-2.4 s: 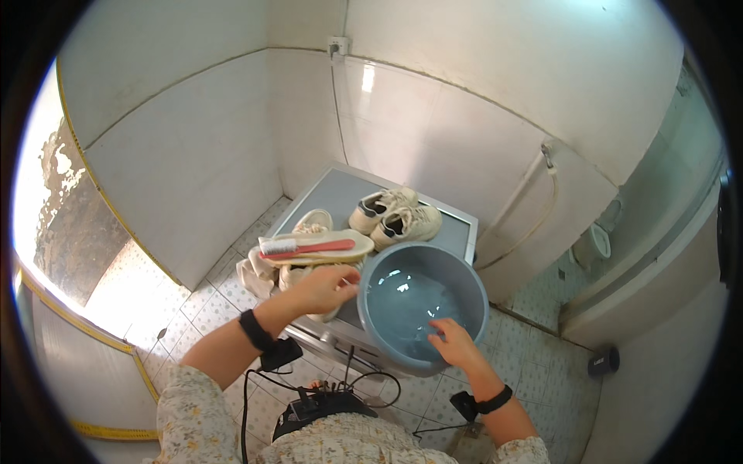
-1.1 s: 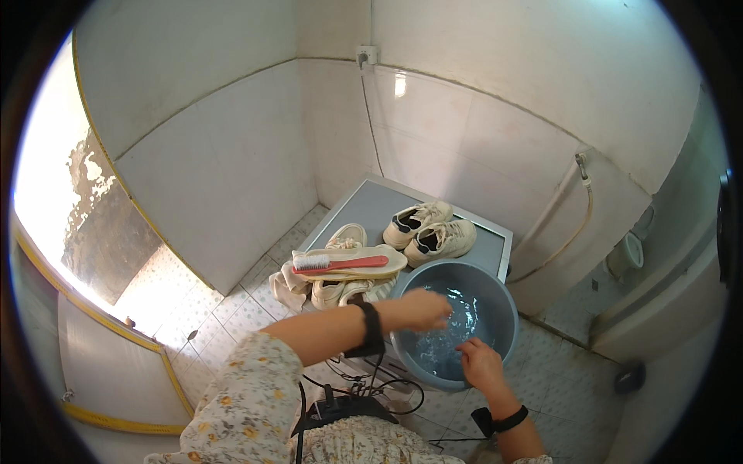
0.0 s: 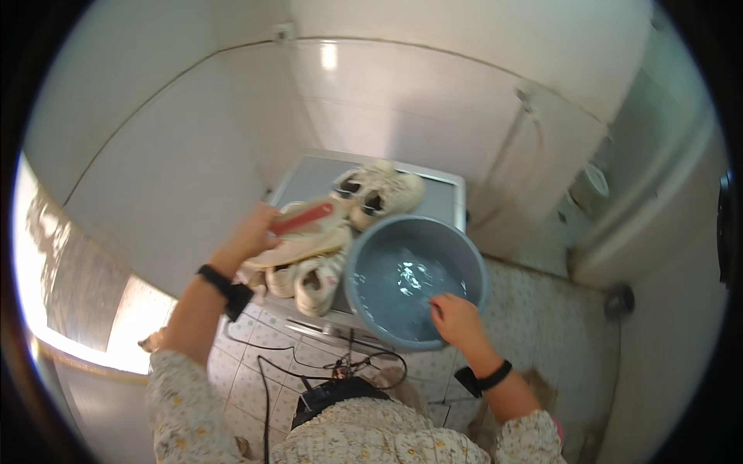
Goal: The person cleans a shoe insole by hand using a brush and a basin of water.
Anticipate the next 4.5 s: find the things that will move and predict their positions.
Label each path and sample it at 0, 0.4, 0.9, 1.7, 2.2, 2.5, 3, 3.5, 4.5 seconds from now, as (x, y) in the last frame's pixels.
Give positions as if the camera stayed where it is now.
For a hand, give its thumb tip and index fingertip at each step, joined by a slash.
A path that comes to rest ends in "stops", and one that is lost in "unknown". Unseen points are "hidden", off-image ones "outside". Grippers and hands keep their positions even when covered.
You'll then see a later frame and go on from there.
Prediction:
pink scrub brush: (295, 219) (432, 262) (446, 302) (454, 273) (412, 286) (400, 283) (424, 278) (436, 265) (441, 281)
white shoe insole: (308, 220) (439, 267) (453, 289) (419, 283) (412, 282) (413, 283) (423, 292) (411, 293) (400, 285)
left hand: (277, 242)/(279, 217) (360, 269)/(374, 242) (388, 297)/(391, 274) (409, 316)/(417, 292) (391, 330)/(400, 312) (399, 334)/(403, 315) (418, 316)/(405, 314) (397, 275)/(392, 264) (371, 241)/(389, 243)
right hand: (435, 308)/(434, 303) (441, 302)/(456, 274) (415, 303)/(417, 298) (489, 293)/(482, 270) (435, 302)/(417, 283) (431, 304)/(409, 285) (445, 303)/(436, 288) (444, 290)/(442, 273) (441, 321)/(442, 298)

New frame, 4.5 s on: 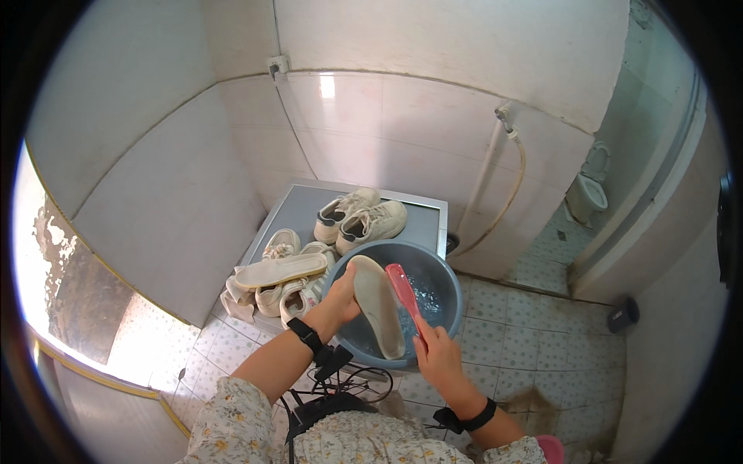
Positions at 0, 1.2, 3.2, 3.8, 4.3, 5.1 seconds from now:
pink scrub brush: (410, 302) (400, 320) (374, 297) (391, 334) (391, 332) (394, 340)
white shoe insole: (378, 306) (406, 301) (401, 301) (393, 308) stops
left hand: (354, 266)/(372, 267) (371, 278)/(397, 283) (352, 277)/(391, 279) (344, 277)/(386, 279) (347, 276)/(384, 282) (352, 279)/(383, 281)
right hand: (416, 341)/(417, 319) (413, 354)/(410, 332) (391, 330)/(384, 310) (407, 369)/(399, 345) (407, 369)/(400, 346) (407, 376)/(400, 352)

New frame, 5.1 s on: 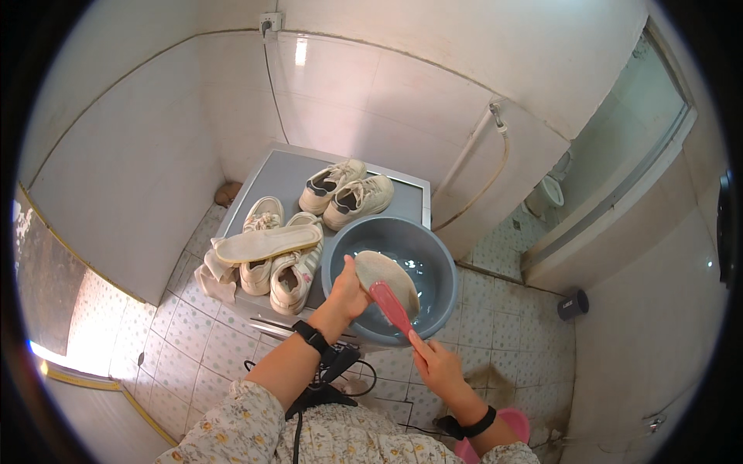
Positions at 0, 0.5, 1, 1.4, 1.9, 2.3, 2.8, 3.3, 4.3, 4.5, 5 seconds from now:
pink scrub brush: (398, 316) (385, 299) (385, 274) (388, 277) (385, 277) (392, 275) (405, 291) (416, 307) (389, 277) (399, 306) (399, 305)
right hand: (413, 350)/(407, 327) (406, 339)/(400, 316) (404, 320)/(401, 297) (406, 323)/(402, 301) (406, 319)/(401, 296) (410, 318)/(407, 295) (417, 328)/(415, 305) (427, 341)/(425, 320) (405, 323)/(403, 298) (412, 343)/(408, 321) (410, 344)/(408, 320)

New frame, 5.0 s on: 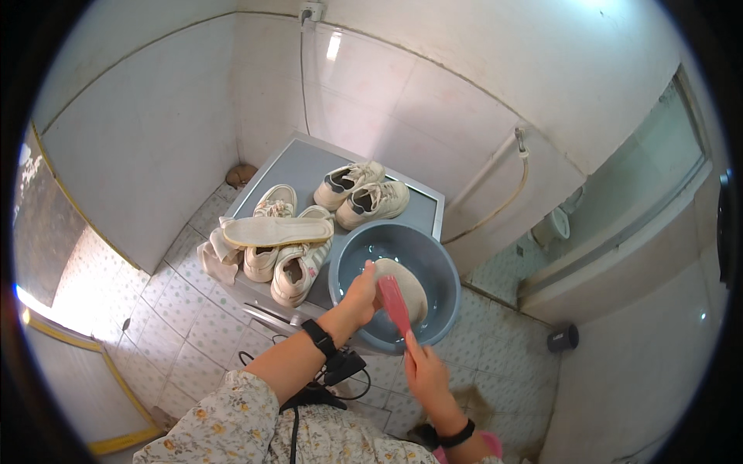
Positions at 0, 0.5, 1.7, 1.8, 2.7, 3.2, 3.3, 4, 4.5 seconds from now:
pink scrub brush: (399, 313) (386, 281) (406, 286) (400, 278) (437, 320) (439, 332) (434, 329) (406, 337) (396, 322)
white shoe insole: (402, 289) (400, 287) (387, 288) (383, 282) (377, 300) (375, 293) (377, 283) (382, 291) (389, 292)
left hand: (365, 261)/(387, 267) (364, 260)/(386, 265) (357, 258)/(379, 263) (353, 257)/(375, 261) (356, 269)/(353, 267) (350, 266)/(348, 264) (351, 264)/(349, 260) (376, 277)/(391, 281) (362, 271)/(389, 282)
right hand: (404, 353)/(406, 330) (394, 331)/(397, 304) (412, 334)/(415, 308) (406, 325)/(409, 300) (433, 356)/(442, 338) (436, 370)/(445, 352) (433, 366)/(441, 348) (411, 375)/(413, 353) (395, 352)/(399, 329)

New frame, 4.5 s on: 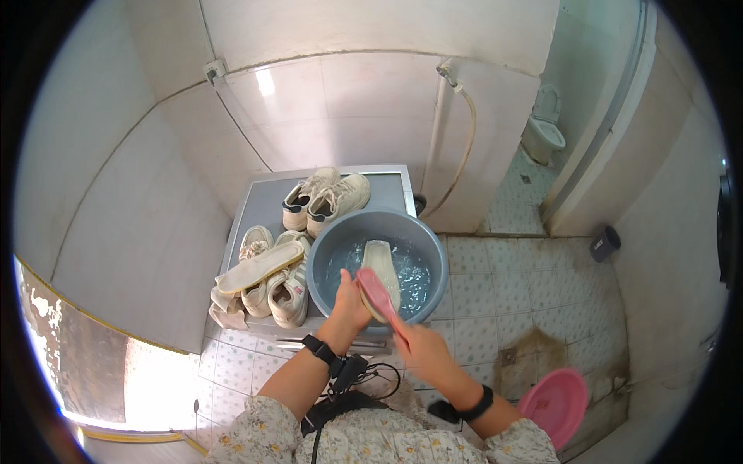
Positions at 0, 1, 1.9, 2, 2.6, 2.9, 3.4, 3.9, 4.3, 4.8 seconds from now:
pink scrub brush: (385, 305) (375, 282) (377, 268) (374, 298) (382, 288) (379, 311) (392, 295) (387, 305) (371, 264) (373, 277)
white shoe insole: (381, 278) (378, 272) (372, 273) (370, 275) (372, 271) (366, 269) (365, 268) (361, 279) stops
left hand: (346, 270)/(378, 270) (332, 265)/(372, 258) (328, 264)/(369, 257) (327, 266)/(366, 259) (345, 268)/(368, 262) (345, 273)/(361, 265) (347, 271)/(363, 259) (341, 259)/(363, 257) stops
right hand: (396, 334)/(392, 311) (393, 318)/(388, 293) (391, 306)/(386, 282) (393, 329)/(386, 307) (400, 324)/(395, 300) (399, 342)/(392, 318) (410, 331)/(406, 308) (412, 341)/(405, 318) (393, 304)/(386, 281) (393, 312)/(387, 289)

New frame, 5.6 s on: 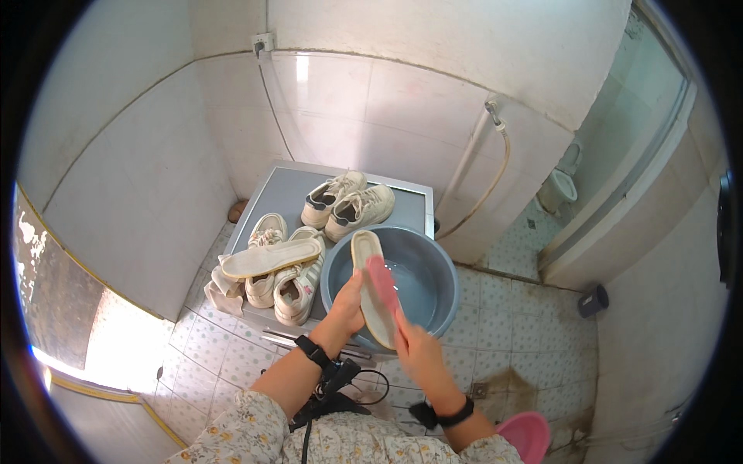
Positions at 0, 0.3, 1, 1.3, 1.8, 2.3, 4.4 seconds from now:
pink scrub brush: (388, 292) (380, 283) (384, 305) (378, 309) (414, 295) (379, 300) (383, 286)
left hand: (357, 269)/(378, 268) (354, 265)/(383, 265) (345, 265)/(378, 262) (342, 265)/(368, 258) (346, 257)/(366, 257) (346, 255)/(370, 252) (348, 261)/(370, 258)
right hand: (399, 335)/(398, 312) (393, 330)/(392, 303) (396, 346)/(395, 323) (393, 344)/(390, 322) (423, 310)/(420, 302) (396, 336)/(396, 310) (397, 326)/(397, 303)

